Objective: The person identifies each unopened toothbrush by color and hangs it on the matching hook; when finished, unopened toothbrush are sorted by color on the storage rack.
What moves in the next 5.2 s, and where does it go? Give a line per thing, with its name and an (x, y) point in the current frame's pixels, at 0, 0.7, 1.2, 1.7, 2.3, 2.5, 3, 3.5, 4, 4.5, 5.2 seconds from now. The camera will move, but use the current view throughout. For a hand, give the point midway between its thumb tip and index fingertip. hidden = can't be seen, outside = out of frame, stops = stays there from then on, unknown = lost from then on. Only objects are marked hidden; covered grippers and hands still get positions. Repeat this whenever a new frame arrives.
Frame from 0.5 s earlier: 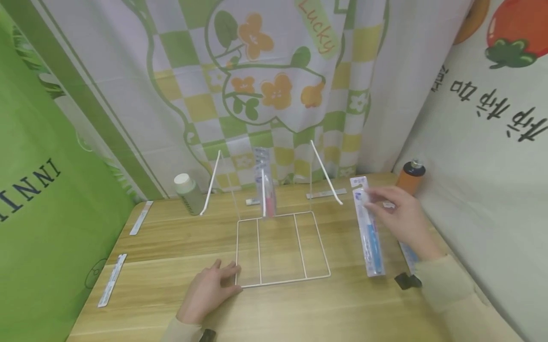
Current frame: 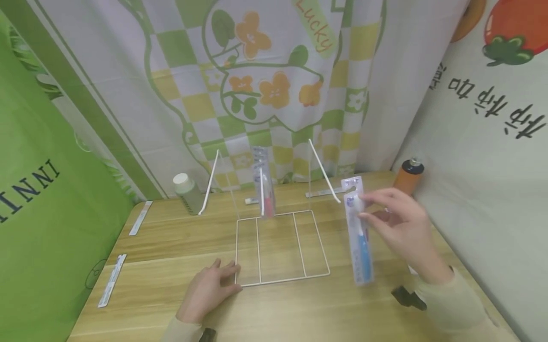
blue toothbrush in blister pack: (358, 232) (348, 242) (338, 232) (326, 202) (317, 184) (316, 179) (314, 174) (314, 173) (309, 170) stops
right hand: (363, 209) (357, 222) (343, 212) (330, 187) (322, 169) (321, 165) (319, 161) (319, 161) (326, 164) (352, 180) (392, 199)

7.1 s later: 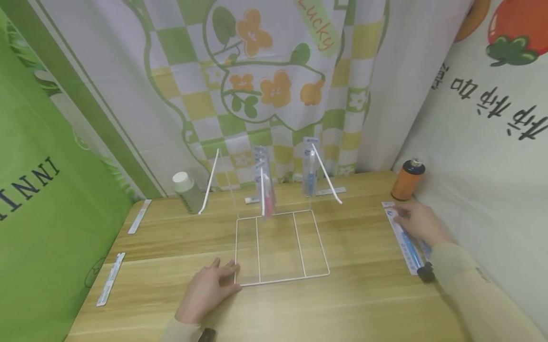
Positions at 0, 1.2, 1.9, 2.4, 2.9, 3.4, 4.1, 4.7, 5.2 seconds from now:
blue toothbrush in blister pack: (404, 237) (397, 233) (372, 226) (363, 238) (354, 236) (344, 232) (321, 194) (317, 181) (317, 178)
right hand: (395, 211) (391, 202) (374, 200) (369, 218) (358, 219) (346, 216) (325, 180) (321, 167) (320, 166)

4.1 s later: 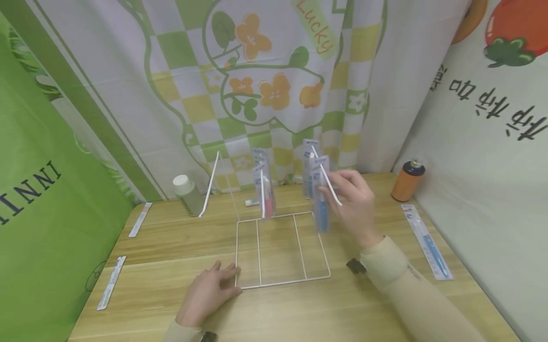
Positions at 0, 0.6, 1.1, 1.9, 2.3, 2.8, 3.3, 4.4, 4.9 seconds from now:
blue toothbrush in blister pack: (321, 196) (317, 182) (317, 180) (311, 175) stops
right hand: (325, 182) (321, 169) (320, 167) (324, 171) (355, 184) (394, 194) (411, 206) (414, 214) (415, 213)

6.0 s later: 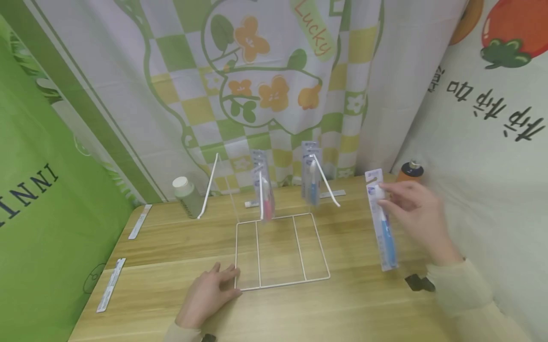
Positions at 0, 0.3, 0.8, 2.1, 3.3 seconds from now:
blue toothbrush in blister pack: (382, 220) (366, 231) (351, 243) (321, 204) (316, 189)
right hand: (383, 196) (367, 208) (355, 224) (325, 187) (320, 174)

